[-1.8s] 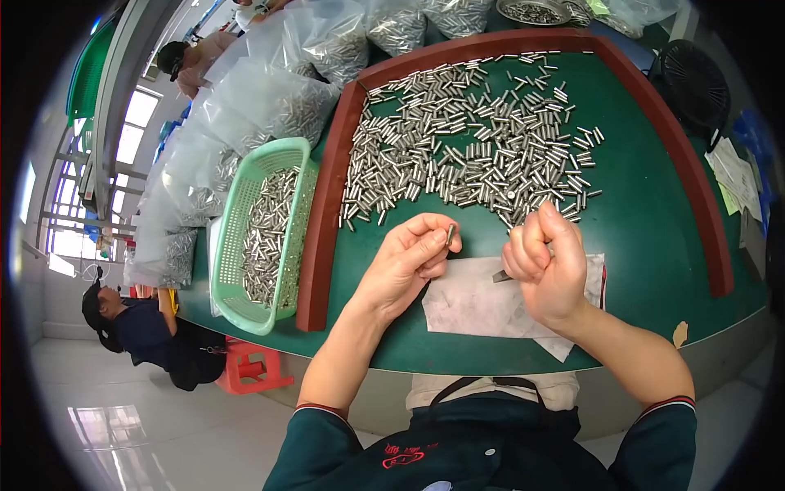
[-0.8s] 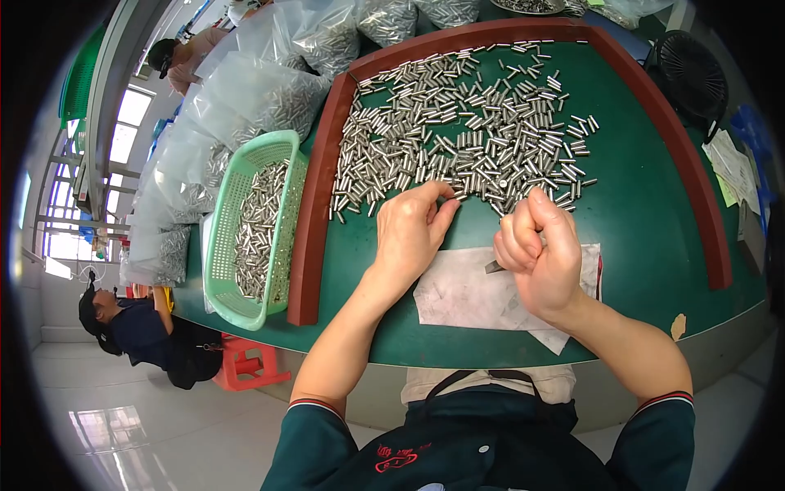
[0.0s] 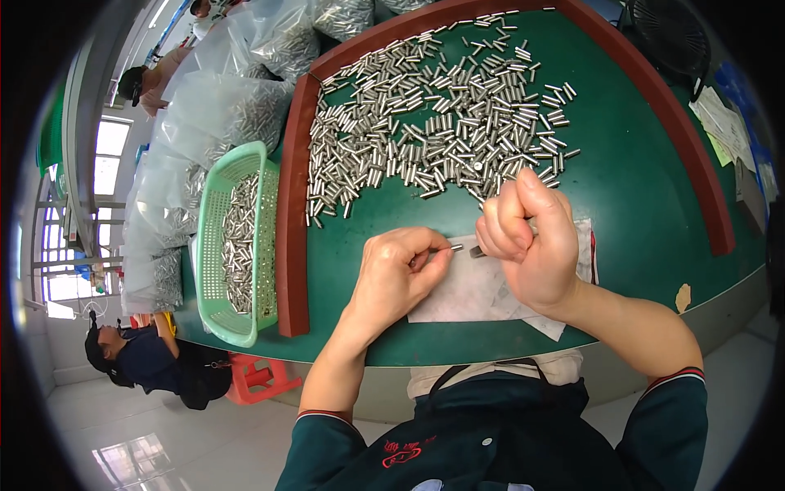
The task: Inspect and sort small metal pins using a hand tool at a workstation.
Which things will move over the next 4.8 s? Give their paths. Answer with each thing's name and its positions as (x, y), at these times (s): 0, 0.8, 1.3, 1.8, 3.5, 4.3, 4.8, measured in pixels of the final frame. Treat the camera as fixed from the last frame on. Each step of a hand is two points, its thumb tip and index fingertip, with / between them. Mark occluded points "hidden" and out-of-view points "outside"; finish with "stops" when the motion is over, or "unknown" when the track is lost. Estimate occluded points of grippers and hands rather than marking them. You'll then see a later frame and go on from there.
small metal pin: (455, 248) (412, 220) hidden hidden hidden hidden hidden
small metal pin: hidden hidden hidden hidden (435, 225) (460, 255) (462, 256)
left hand: (439, 255)/(436, 252) (399, 219)/(403, 222) (380, 189)/(386, 196) (427, 211)/(404, 208) (425, 234)/(420, 231) (448, 264)/(441, 265) (452, 264)/(440, 268)
right hand: (518, 172)/(526, 240) (520, 174)/(524, 240) (513, 173)/(522, 236) (511, 169)/(522, 236) (510, 169)/(522, 233) (515, 164)/(523, 235) (494, 186)/(510, 253)

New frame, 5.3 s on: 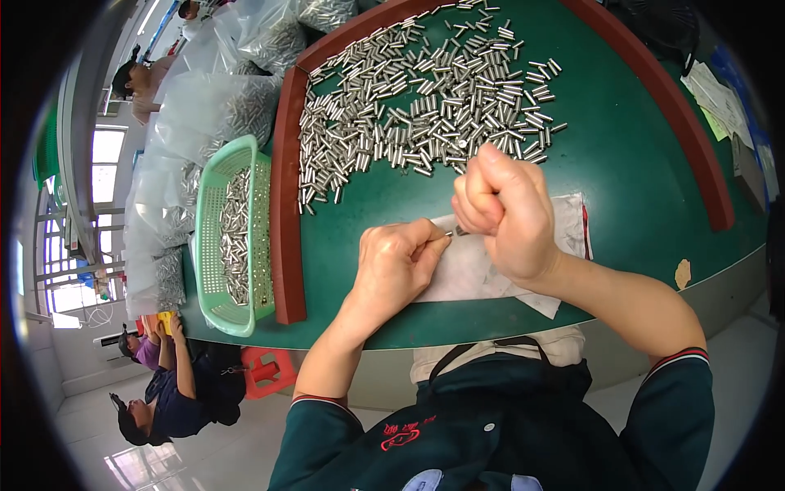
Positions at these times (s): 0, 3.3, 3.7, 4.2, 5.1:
flat metal scraper tool with wrapped handle: (461, 230) (461, 235) (458, 231) (473, 212) hidden
left hand: (437, 242)/(429, 245) (186, 213)/(212, 193) (266, 224)/(254, 223) (379, 192)/(373, 190) outside
right hand: (487, 144)/(501, 214) (499, 144)/(513, 209) (497, 137)/(512, 204) (534, 119)/(538, 191) (470, 286)/(519, 274)

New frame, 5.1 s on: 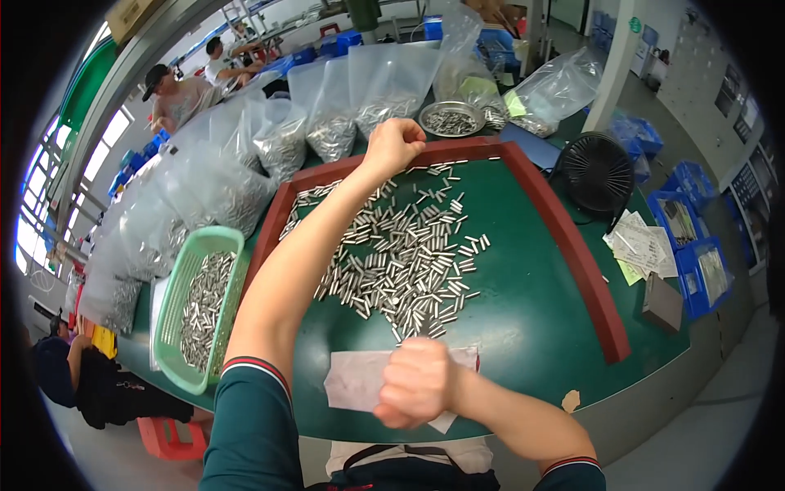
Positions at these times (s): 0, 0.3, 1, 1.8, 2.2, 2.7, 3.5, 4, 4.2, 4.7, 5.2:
flat metal scraper tool with wrapped handle: hidden hidden hidden (455, 291) (483, 346) (281, 408) (203, 457) (309, 411) (448, 381) (501, 407) (513, 370)
stained white cloth: (368, 378) (368, 378) (368, 378) (368, 378) (392, 387) (237, 454) (211, 440) (257, 454) (323, 424) (366, 428) (395, 392)
left hand: (416, 147)/(412, 141) (436, 110)/(433, 107) (412, 229)/(414, 211) (337, 348)/(336, 336) (367, 355)/(367, 341) (258, 417)/(261, 412) (255, 476)/(243, 470) (258, 452)/(254, 445) (294, 414)/(290, 409) (319, 408)/(306, 408) (398, 441)/(396, 372)
right hand: (378, 395)/(412, 392) (364, 395)/(400, 388) (368, 403)/(400, 393) (427, 293)/(443, 298) (469, 357)/(479, 350) (274, 414)/(257, 399) (208, 463)/(207, 459) (307, 419)/(298, 411) (429, 385)/(429, 379) (469, 396)/(467, 391) (440, 381)/(444, 360)

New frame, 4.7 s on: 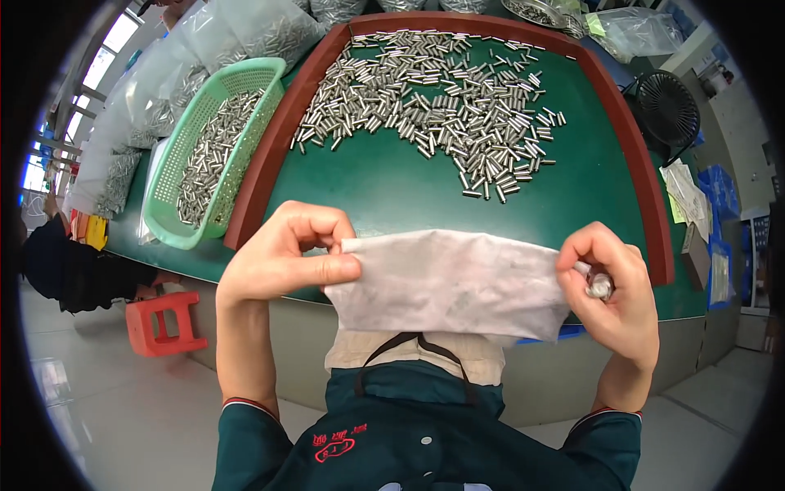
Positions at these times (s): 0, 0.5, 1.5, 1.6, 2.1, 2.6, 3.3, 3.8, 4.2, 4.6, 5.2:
flat metal scraper tool with wrapped handle: (599, 286) (589, 257) (544, 167) (544, 174) (510, 176) (476, 180) (466, 192) (466, 192) (463, 189) (465, 196) (465, 196)
stained white cloth: (451, 282) (464, 251) (443, 224) stops
small metal pin: hidden hidden hidden hidden (418, 153) (447, 211) (446, 214) (447, 214) (447, 213) (448, 211) (415, 157)
left hand: (365, 259)/(342, 260) (444, 323)/(459, 231) (412, 153)/(415, 145) (408, 151)/(412, 144) (413, 151)/(421, 149) (436, 217)/(436, 207) (434, 218)/(431, 212) (435, 219)/(433, 213) (434, 219)/(434, 212) (434, 212)/(433, 205) (405, 138)/(424, 159)
right hand: (562, 267)/(563, 258) (505, 254)/(514, 229) (507, 132)/(503, 140) (503, 141)/(497, 151) (526, 141)/(511, 163) (544, 131)/(535, 190) (525, 141)/(518, 198) (523, 142)/(517, 198) (506, 152)/(504, 210) (511, 146)/(508, 200) (510, 143)/(509, 199)

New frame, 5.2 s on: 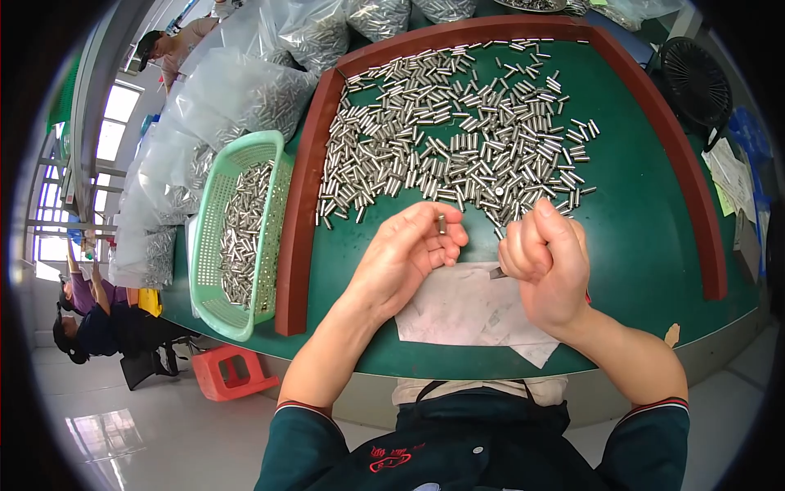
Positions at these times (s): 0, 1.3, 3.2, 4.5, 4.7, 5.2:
small metal pin: hidden hidden hidden (426, 203) (443, 210) (479, 279)
left hand: (425, 206)/(451, 223) (438, 219)/(452, 208) (424, 203)/(420, 203) (418, 202)/(429, 195) (438, 218)/(444, 219) (467, 285)/(459, 282)

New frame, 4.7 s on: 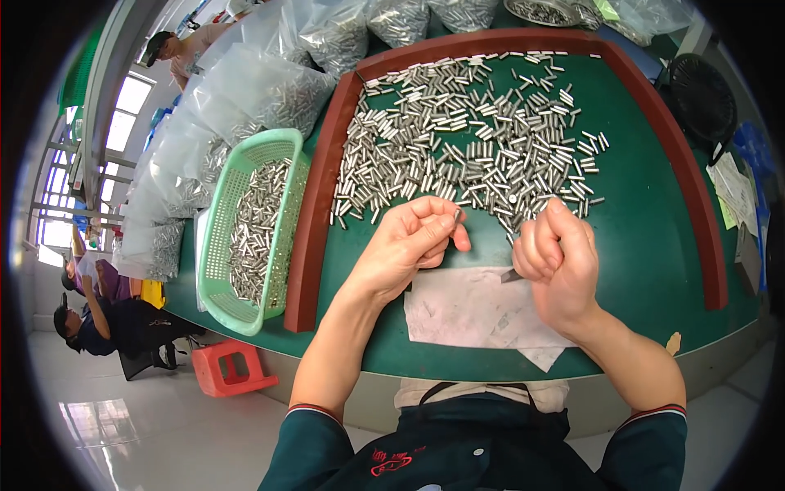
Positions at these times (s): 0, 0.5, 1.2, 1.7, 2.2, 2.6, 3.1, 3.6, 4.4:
flat metal scraper tool with wrapped handle: (510, 276) (508, 279) (504, 281) (499, 281) (506, 282) (506, 279) (508, 274) (501, 263) (519, 269)
small metal pin: (457, 216) (489, 284) (488, 285) (489, 283) (455, 235) hidden hidden hidden hidden
small metal pin: hidden hidden hidden hidden hidden hidden (430, 211) (431, 210) (459, 240)
left hand: (452, 223)/(458, 225) (477, 291)/(470, 287) (475, 290)/(466, 289) (478, 287)/(469, 287) (448, 231)/(462, 228) (462, 216)/(459, 209) (413, 203)/(420, 205) (422, 214)/(433, 200) (461, 250)/(451, 236)
right hand: (551, 201)/(558, 263) (557, 208)/(561, 275) (554, 212)/(557, 277) (540, 235)/(546, 295) (558, 224)/(565, 281) (551, 219)/(558, 277) (557, 221)/(561, 278) (549, 229)/(558, 288) (579, 180)/(593, 237)

